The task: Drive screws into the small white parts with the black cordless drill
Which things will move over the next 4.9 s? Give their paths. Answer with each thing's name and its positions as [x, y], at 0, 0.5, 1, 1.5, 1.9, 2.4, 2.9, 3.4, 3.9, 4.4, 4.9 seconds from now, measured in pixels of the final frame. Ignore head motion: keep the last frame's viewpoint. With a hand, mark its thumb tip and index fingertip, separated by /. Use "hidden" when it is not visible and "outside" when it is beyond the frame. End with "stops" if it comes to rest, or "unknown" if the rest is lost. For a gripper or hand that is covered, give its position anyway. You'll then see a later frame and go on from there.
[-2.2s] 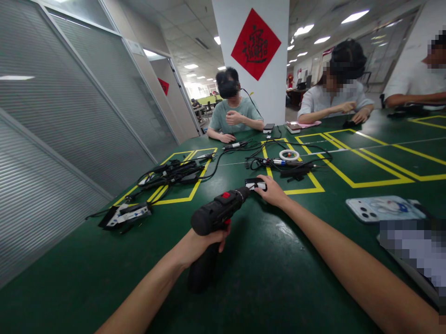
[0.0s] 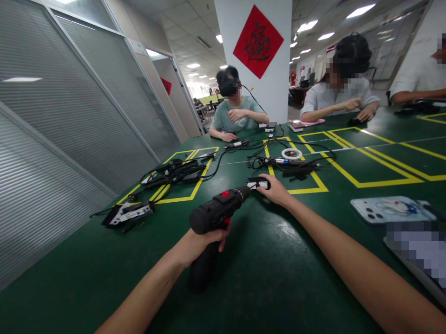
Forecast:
left hand: [228, 234]/[230, 226] [229, 232]/[231, 226] [229, 233]/[231, 225] [229, 233]/[231, 227] [229, 233]/[231, 226] [228, 233]/[231, 224] [227, 229]/[232, 223] [225, 226]/[230, 220] stops

